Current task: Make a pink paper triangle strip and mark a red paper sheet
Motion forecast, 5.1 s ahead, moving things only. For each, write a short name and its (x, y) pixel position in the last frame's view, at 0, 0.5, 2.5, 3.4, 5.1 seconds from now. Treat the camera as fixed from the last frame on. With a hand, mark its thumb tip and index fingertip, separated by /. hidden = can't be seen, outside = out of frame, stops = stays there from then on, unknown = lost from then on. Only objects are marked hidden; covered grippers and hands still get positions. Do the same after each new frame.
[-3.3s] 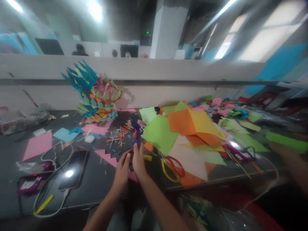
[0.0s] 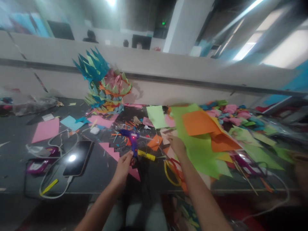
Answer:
blue hot glue gun: (133, 138) (122, 137) (123, 139) (152, 141) (157, 139)
stained pale pink paper: (168, 136) (152, 137) (142, 139) stops
left hand: (133, 151)/(134, 158) (126, 151)/(130, 155) (128, 155)/(131, 157) (156, 157)/(158, 157) unknown
right hand: (167, 138)/(168, 137) (154, 136)/(152, 135) (165, 132)/(167, 130) (158, 163)/(155, 157) (169, 176)/(167, 172)

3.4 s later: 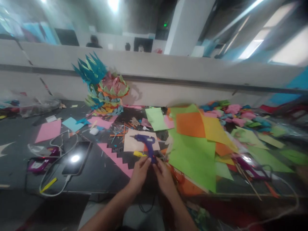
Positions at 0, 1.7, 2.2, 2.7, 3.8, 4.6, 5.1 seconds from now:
blue hot glue gun: (148, 142) (151, 140) (152, 141) (154, 139) (151, 137) stops
right hand: (153, 164)/(151, 157) (163, 177)/(162, 173) (175, 179)/(174, 174) (179, 178)/(177, 174) (157, 142)/(157, 138) stops

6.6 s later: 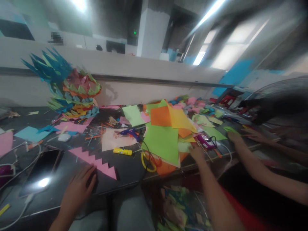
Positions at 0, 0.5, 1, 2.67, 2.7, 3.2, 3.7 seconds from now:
red paper sheet: hidden hidden hidden (126, 196) (125, 196) (126, 186) (124, 178)
left hand: (95, 176)/(96, 167) (94, 176)/(96, 167) (94, 176)/(95, 166) (83, 195)/(87, 186) (83, 195)/(87, 186) (97, 205)/(100, 199) (98, 216)/(100, 212)

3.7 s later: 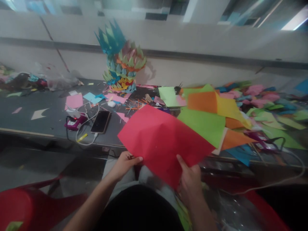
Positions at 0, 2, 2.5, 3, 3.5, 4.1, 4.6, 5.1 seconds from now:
red paper sheet: (164, 142) (161, 144) (156, 142) (149, 142) (148, 148) (155, 145) (147, 142) (145, 134)
left hand: (144, 159)/(144, 158) (151, 151)/(153, 151) (146, 151)/(147, 153) (140, 149)/(143, 150) (118, 137)/(123, 140) (134, 159)/(141, 168) (138, 147)/(138, 145) (139, 144)/(140, 142)

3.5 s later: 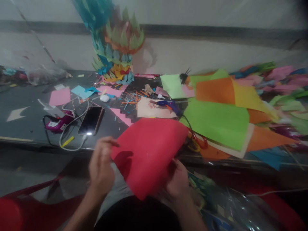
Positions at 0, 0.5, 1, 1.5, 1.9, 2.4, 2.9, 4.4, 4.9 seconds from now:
red paper sheet: (149, 154) (158, 151) (148, 146) (144, 137) (131, 128) (118, 122) (118, 128) (137, 135) (138, 131)
left hand: (104, 145)/(113, 148) (129, 176)/(139, 185) (135, 155)/(135, 150) (137, 151)/(138, 146) (139, 156)/(135, 144) (139, 164)/(133, 147) (141, 159)/(135, 146) (132, 147)/(125, 138) (141, 154)/(134, 143)
right hand: (167, 158)/(166, 156) (176, 158)/(176, 157) (187, 156)/(194, 150) (169, 145)/(169, 140) (158, 149)/(158, 144) (161, 149)/(157, 146) (165, 146)/(160, 146) (277, 170)/(259, 174) (167, 151)/(166, 145)

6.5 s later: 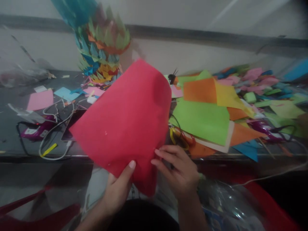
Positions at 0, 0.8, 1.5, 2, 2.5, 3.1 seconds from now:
red paper sheet: (130, 127) (125, 129) (125, 125) (114, 135) (118, 135) (132, 147)
left hand: (133, 158)/(130, 146) (134, 157)/(132, 151) (133, 158)/(128, 150) (130, 160)/(129, 149) (132, 161)/(131, 150) (136, 157)/(134, 153)
right hand: (154, 158)/(154, 151) (158, 152)/(155, 153) (215, 154)/(212, 150) (156, 156)/(151, 152) (156, 153)/(151, 152) (299, 172)/(233, 157)

